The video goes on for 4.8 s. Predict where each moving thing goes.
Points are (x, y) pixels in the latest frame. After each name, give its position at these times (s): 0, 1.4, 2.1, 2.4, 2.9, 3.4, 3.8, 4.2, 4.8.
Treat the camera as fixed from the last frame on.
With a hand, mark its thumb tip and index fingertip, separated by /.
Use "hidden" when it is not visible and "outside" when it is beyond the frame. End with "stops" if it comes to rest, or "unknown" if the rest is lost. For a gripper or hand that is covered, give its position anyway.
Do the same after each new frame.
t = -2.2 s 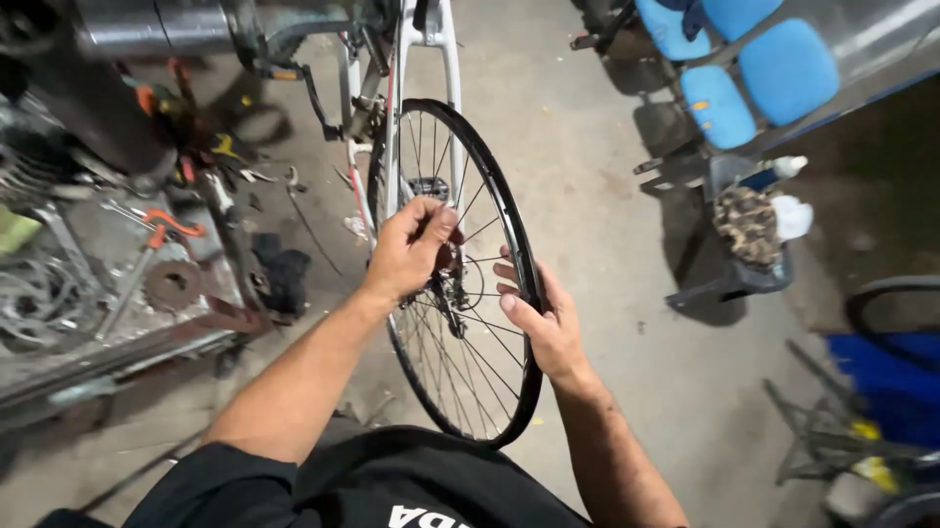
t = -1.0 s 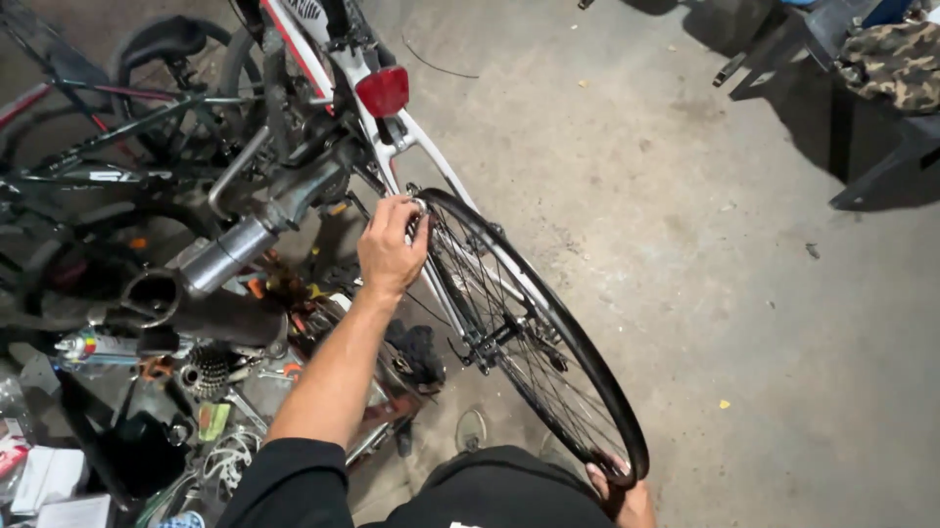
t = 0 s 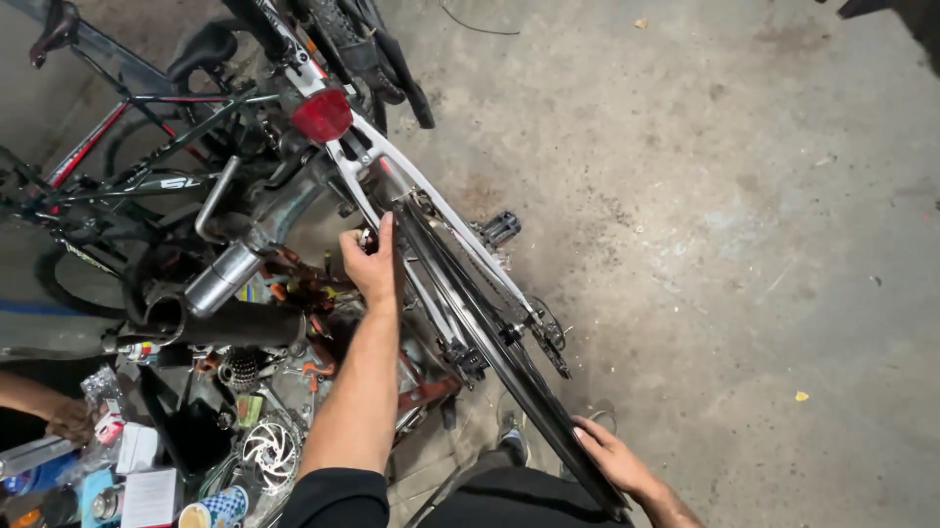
black spoked bicycle wheel: (502, 356) (497, 343) (509, 342) (525, 327) (563, 328) (530, 345) (515, 354) (515, 352) (514, 343)
orange T-handle hex wrench: (286, 418) (286, 418) (286, 418) (277, 409) (245, 385) (294, 283) (366, 222) (368, 215) (358, 215)
left hand: (385, 216)/(370, 240) (385, 200)/(369, 229) (384, 428)/(378, 438) (316, 405)/(313, 407) (284, 383)/(281, 392) (291, 270)/(298, 281) (363, 215)/(363, 221) (367, 218)/(367, 224) (370, 217)/(371, 222)
right hand: (579, 427)/(572, 416) (593, 485)/(565, 420) (629, 413)/(596, 383) (634, 383)/(619, 381) (673, 434)/(666, 417) (621, 411)/(617, 410) (585, 412)/(583, 407) (581, 413)/(580, 414) (632, 431)/(603, 409)

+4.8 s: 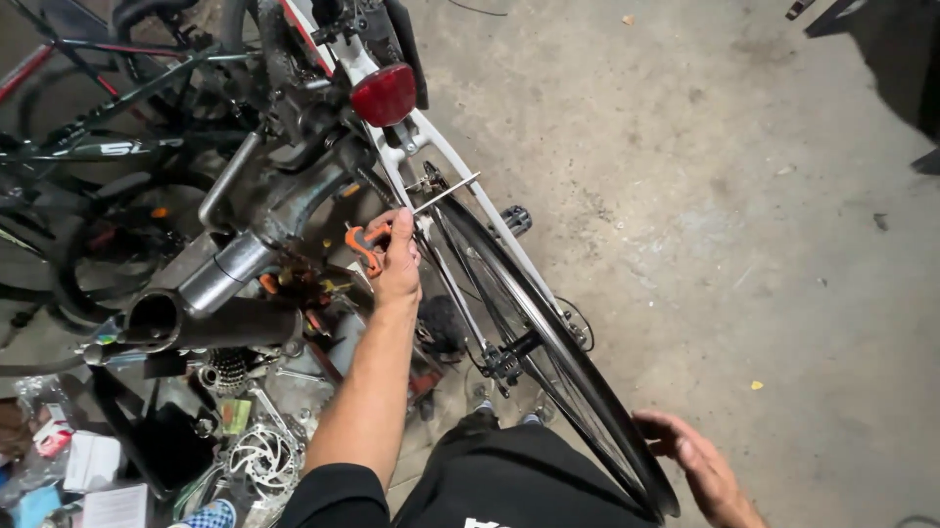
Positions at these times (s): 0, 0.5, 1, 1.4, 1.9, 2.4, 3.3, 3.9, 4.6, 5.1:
right hand: (678, 442)/(636, 417) (682, 484)/(634, 421) (694, 463)/(645, 427) (687, 485)/(640, 434) (681, 489)/(645, 438) (684, 482)/(625, 437) (675, 521)/(657, 491) unknown

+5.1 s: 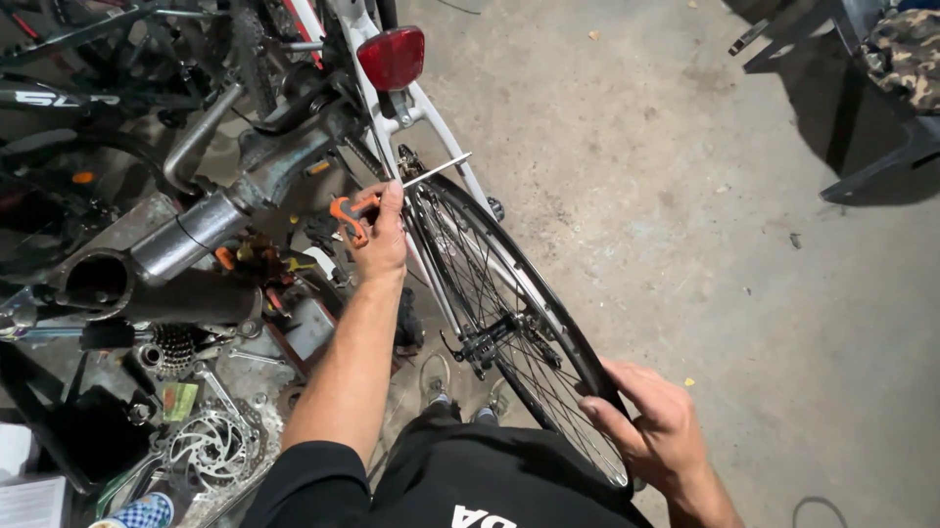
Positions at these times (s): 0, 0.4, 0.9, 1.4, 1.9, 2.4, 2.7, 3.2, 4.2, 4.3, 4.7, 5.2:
black spoked bicycle wheel: (520, 326) (519, 336) (507, 342) (489, 343) (496, 343) (495, 331) (494, 328) (492, 330) (492, 351) (494, 351) (503, 350) (509, 351)
round silver spoke wrench: hidden hidden hidden hidden (466, 347) (520, 308) (518, 302) (516, 294) (537, 304) (540, 298) (543, 300) (540, 314)
orange T-handle hex wrench: (397, 188) (399, 190) (304, 398) (184, 412) hidden hidden hidden hidden hidden hidden hidden hidden
left hand: (395, 184)/(393, 190) (392, 185)/(388, 190) (304, 366)/(310, 393) (206, 410)/(193, 421) (484, 360)/(459, 326) (537, 319)/(526, 315) (535, 311)/(522, 309) (531, 307)/(517, 299) (557, 320)/(529, 294) (561, 315)/(531, 293) (556, 311)/(534, 304) (546, 316)/(539, 323)
right hand: (586, 407)/(588, 366) (614, 411)/(606, 379) (504, 244)/(477, 226) (527, 306)/(507, 256) (558, 362)/(535, 281) (584, 360)/(559, 284) (588, 356)/(562, 281) (581, 357)/(558, 278) (558, 367)/(558, 292) (557, 362)/(565, 283) (565, 350)/(573, 291) (564, 361)/(577, 279)

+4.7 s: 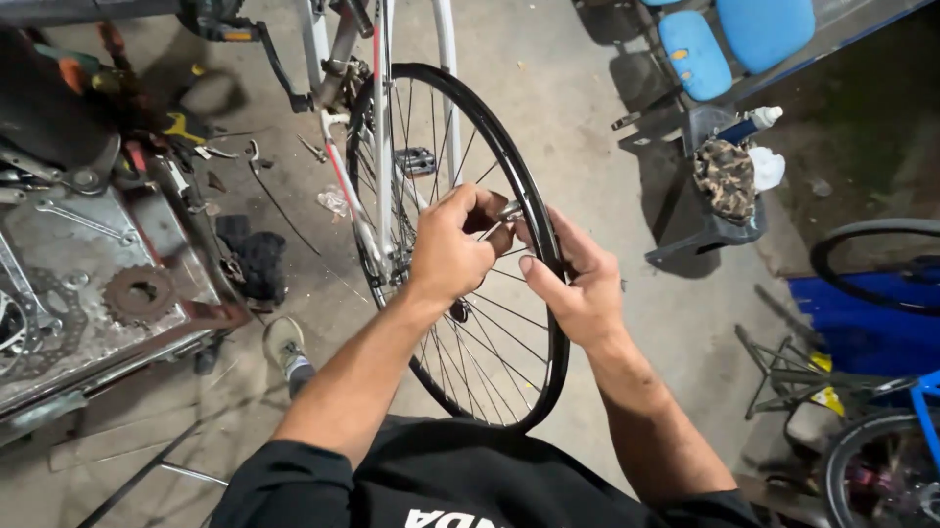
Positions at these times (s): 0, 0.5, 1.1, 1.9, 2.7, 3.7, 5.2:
round silver spoke wrench: (508, 213) (506, 221) (497, 211) (503, 217) (503, 216) (501, 217) (515, 241)
left hand: (516, 227)/(499, 214) (511, 226)/(505, 229) (518, 213)/(494, 210) (513, 223)/(497, 218) (515, 229)/(483, 215) (517, 226)/(497, 223) (528, 257)/(519, 255)
right hand: (524, 259)/(544, 205) (519, 271)/(545, 199) (516, 269)/(551, 193) (514, 267)/(547, 197) (514, 296)/(521, 179) (516, 291)/(520, 185) (517, 303)/(540, 219)

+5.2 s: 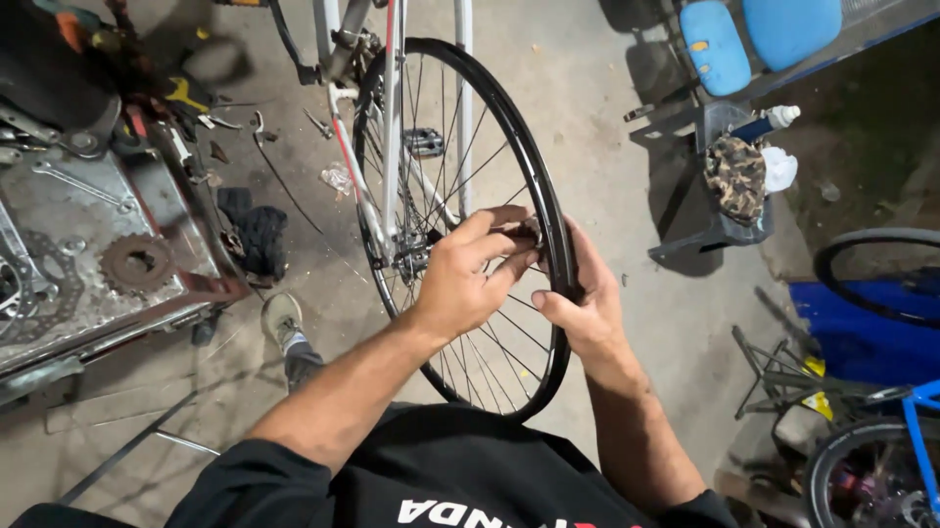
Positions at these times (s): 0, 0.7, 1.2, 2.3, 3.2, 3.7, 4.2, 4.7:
round silver spoke wrench: (527, 232) (528, 258) (502, 234) (520, 210) (502, 232) (508, 202) (519, 198) (516, 203)
left hand: (540, 249)/(531, 247) (532, 268)/(515, 258) (512, 260)/(502, 234) (532, 225)/(515, 218) (492, 240)/(495, 233) (520, 218)/(506, 188) (533, 222)/(518, 194) (522, 222)/(523, 215)
right hand: (525, 296)/(553, 210) (526, 326)/(549, 245) (525, 284)/(526, 212) (534, 279)/(569, 211) (523, 309)/(543, 227) (537, 258)/(531, 206) (532, 261)/(537, 202) (526, 254)/(553, 189)

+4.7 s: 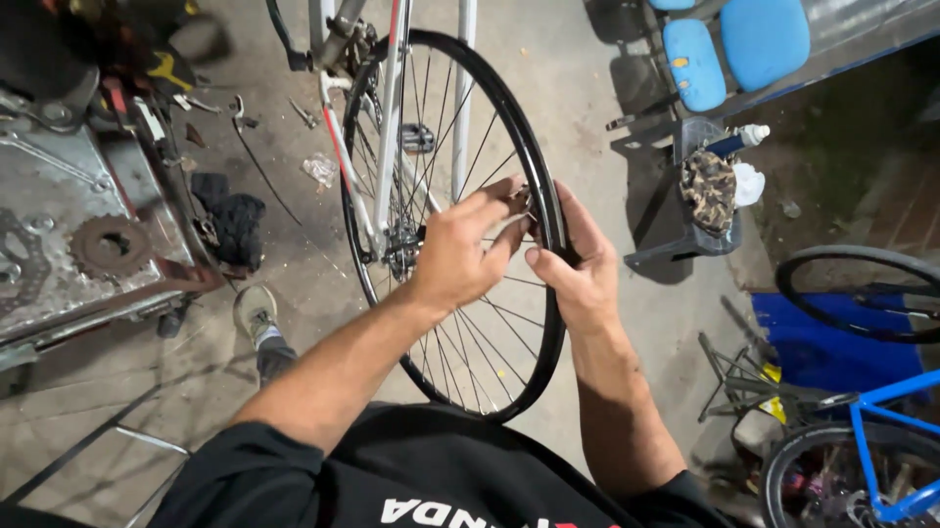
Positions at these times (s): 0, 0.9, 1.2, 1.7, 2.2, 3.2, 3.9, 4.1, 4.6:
black spoked bicycle wheel: (454, 226) (466, 229) (463, 234) (469, 237) (473, 237) (448, 221) stops
round silver spoke wrench: (521, 198) (522, 213) (520, 215) (518, 213) (523, 226) (512, 206) (522, 198) stops
left hand: (527, 218)/(528, 210) (535, 230)/(514, 207) (535, 217)/(516, 214) (528, 226)/(515, 200) (516, 217)/(516, 211) (528, 226)/(516, 194) (522, 220)/(523, 203) (520, 225)/(522, 216) (533, 223)/(514, 201)
right hand: (528, 250)/(556, 187) (521, 277)/(546, 188) (529, 263)/(563, 200) (520, 282)/(547, 188) (520, 293)/(541, 218) (531, 240)/(533, 210) (531, 238)/(544, 201) (533, 237)/(545, 201) (532, 237)/(556, 195)

